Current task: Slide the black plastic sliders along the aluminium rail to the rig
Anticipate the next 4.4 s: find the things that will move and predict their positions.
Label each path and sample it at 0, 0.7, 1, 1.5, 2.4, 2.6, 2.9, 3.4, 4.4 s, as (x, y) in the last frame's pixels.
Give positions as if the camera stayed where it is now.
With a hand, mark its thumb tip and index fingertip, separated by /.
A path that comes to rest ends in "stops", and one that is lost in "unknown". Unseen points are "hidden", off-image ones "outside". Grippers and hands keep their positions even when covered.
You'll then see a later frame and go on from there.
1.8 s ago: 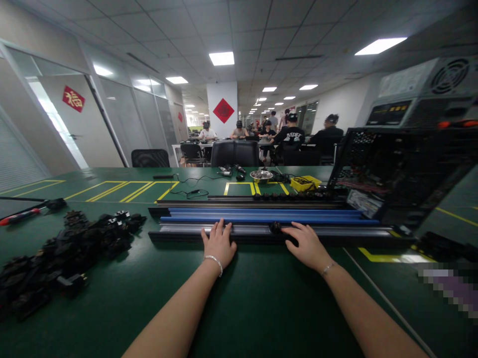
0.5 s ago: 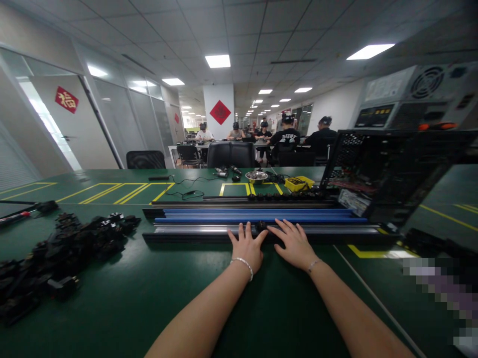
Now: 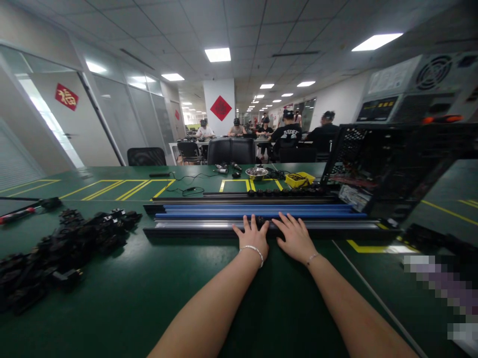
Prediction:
black plastic slider: (260, 223) (247, 222) (242, 221) (230, 221) (210, 221) (207, 221) (202, 221) (195, 221) (175, 221)

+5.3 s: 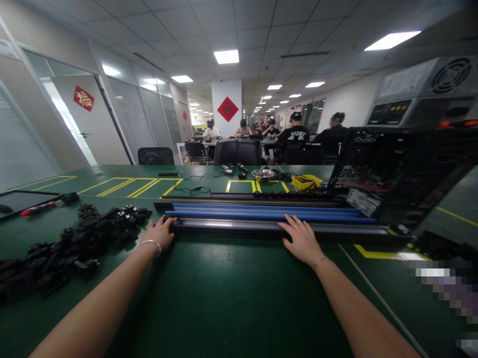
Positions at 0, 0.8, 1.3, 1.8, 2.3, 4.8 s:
black plastic slider: (168, 220) (152, 219) hidden hidden hidden hidden
aluminium rail with black sliders: (279, 196) (279, 196) (279, 196) (276, 194) (279, 196) (287, 240)
left hand: (172, 234)/(175, 218) (159, 231)/(159, 217) (125, 214)/(116, 211) (222, 194)/(220, 197) (231, 197)/(225, 202) (226, 239)/(224, 237)

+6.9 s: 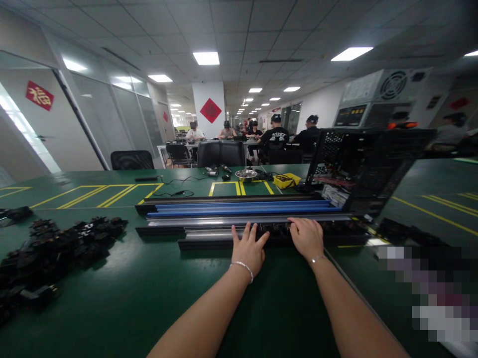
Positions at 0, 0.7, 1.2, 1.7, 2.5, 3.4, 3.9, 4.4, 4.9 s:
black plastic slider: (260, 230) (254, 232) (243, 232) (236, 233) (219, 234) (200, 233) (192, 233) (185, 233) (180, 235)
left hand: (264, 250)/(269, 233) (258, 251)/(263, 233) (248, 250)/(252, 233) (240, 250)/(244, 234) (222, 251)/(229, 233) (201, 251)/(209, 234) (191, 252)/(200, 234) (186, 252)/(194, 234) (181, 252)/(187, 234)
right hand: (294, 224)/(287, 221) (294, 224)/(288, 221) (294, 225)/(288, 222) (251, 242)/(242, 230) (249, 245)/(244, 231) stops

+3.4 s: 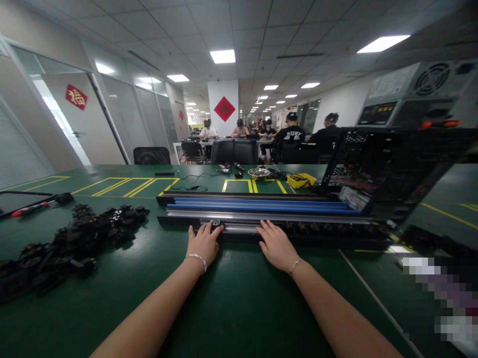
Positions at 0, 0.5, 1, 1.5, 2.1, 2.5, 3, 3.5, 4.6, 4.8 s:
black plastic slider: (217, 225) (209, 224) (202, 224) (198, 225) (138, 241) hidden hidden hidden hidden hidden
black plastic slider: (291, 228) (291, 228) (291, 228) (291, 228) (291, 228) (291, 228) (286, 226) (281, 225) (267, 227) (264, 228)
left hand: (215, 243)/(222, 227) (206, 242)/(214, 226) (201, 242)/(209, 226) (197, 241)/(203, 226) (141, 241)/(139, 233) (140, 237)/(138, 232) (228, 236)/(226, 221) (228, 236)/(226, 223) (228, 235)/(226, 223) (236, 241)/(235, 226)
right hand: (262, 242)/(256, 229) (262, 242)/(256, 229) (262, 243)/(256, 229) (262, 243)/(256, 229) (262, 244)/(256, 229) (261, 244)/(256, 228) (287, 227)/(290, 222) (282, 227)/(284, 222) (272, 233)/(271, 224) (271, 234)/(269, 224)

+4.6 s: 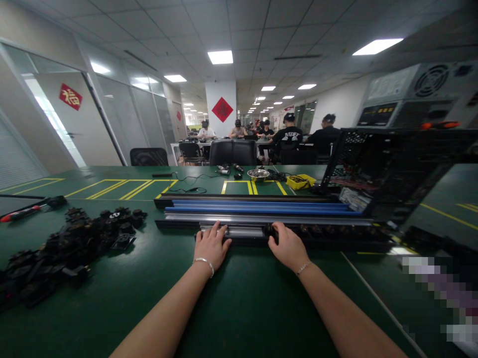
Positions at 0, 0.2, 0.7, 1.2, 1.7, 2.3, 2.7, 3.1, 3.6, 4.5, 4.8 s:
black plastic slider: (270, 231) (266, 231) (263, 230) (264, 230) (256, 230) (245, 230) (237, 229) (229, 228) (221, 228) (204, 228) (198, 229)
left hand: (229, 239)/(226, 226) (237, 245)/(235, 229) (274, 258)/(271, 233) (272, 252)/(272, 232) (265, 251)/(263, 233) (251, 248)/(250, 232) (241, 247)/(242, 231) (233, 246)/(235, 231) (224, 245)/(226, 231) (205, 244)/(209, 230) (200, 243)/(203, 230)

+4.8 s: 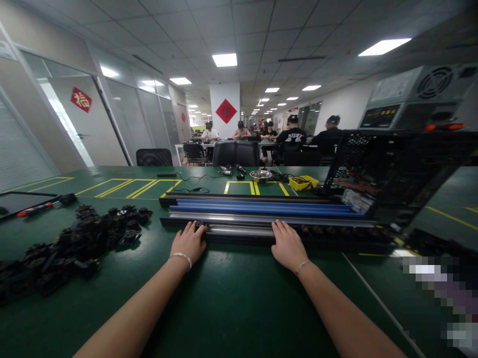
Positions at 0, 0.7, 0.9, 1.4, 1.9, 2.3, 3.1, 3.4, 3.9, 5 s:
black plastic slider: (201, 227) (136, 229) hidden hidden hidden hidden hidden hidden hidden hidden
black plastic slider: (307, 231) (307, 231) (307, 231) (303, 230) (299, 229) (291, 229) (286, 229) (281, 230) (276, 230) (266, 231)
left hand: (203, 241)/(206, 229) (138, 232)/(134, 223) (127, 230)/(116, 224) (215, 229)/(214, 218) (236, 234)/(234, 223) stops
right hand: (277, 245)/(273, 224) (277, 244)/(273, 224) (277, 245)/(273, 224) (290, 228)/(290, 215) (299, 228)/(304, 228) (290, 228)/(294, 227) (284, 229)/(285, 226) (282, 231)/(282, 227) (282, 234)/(281, 232) (278, 240)/(271, 233)

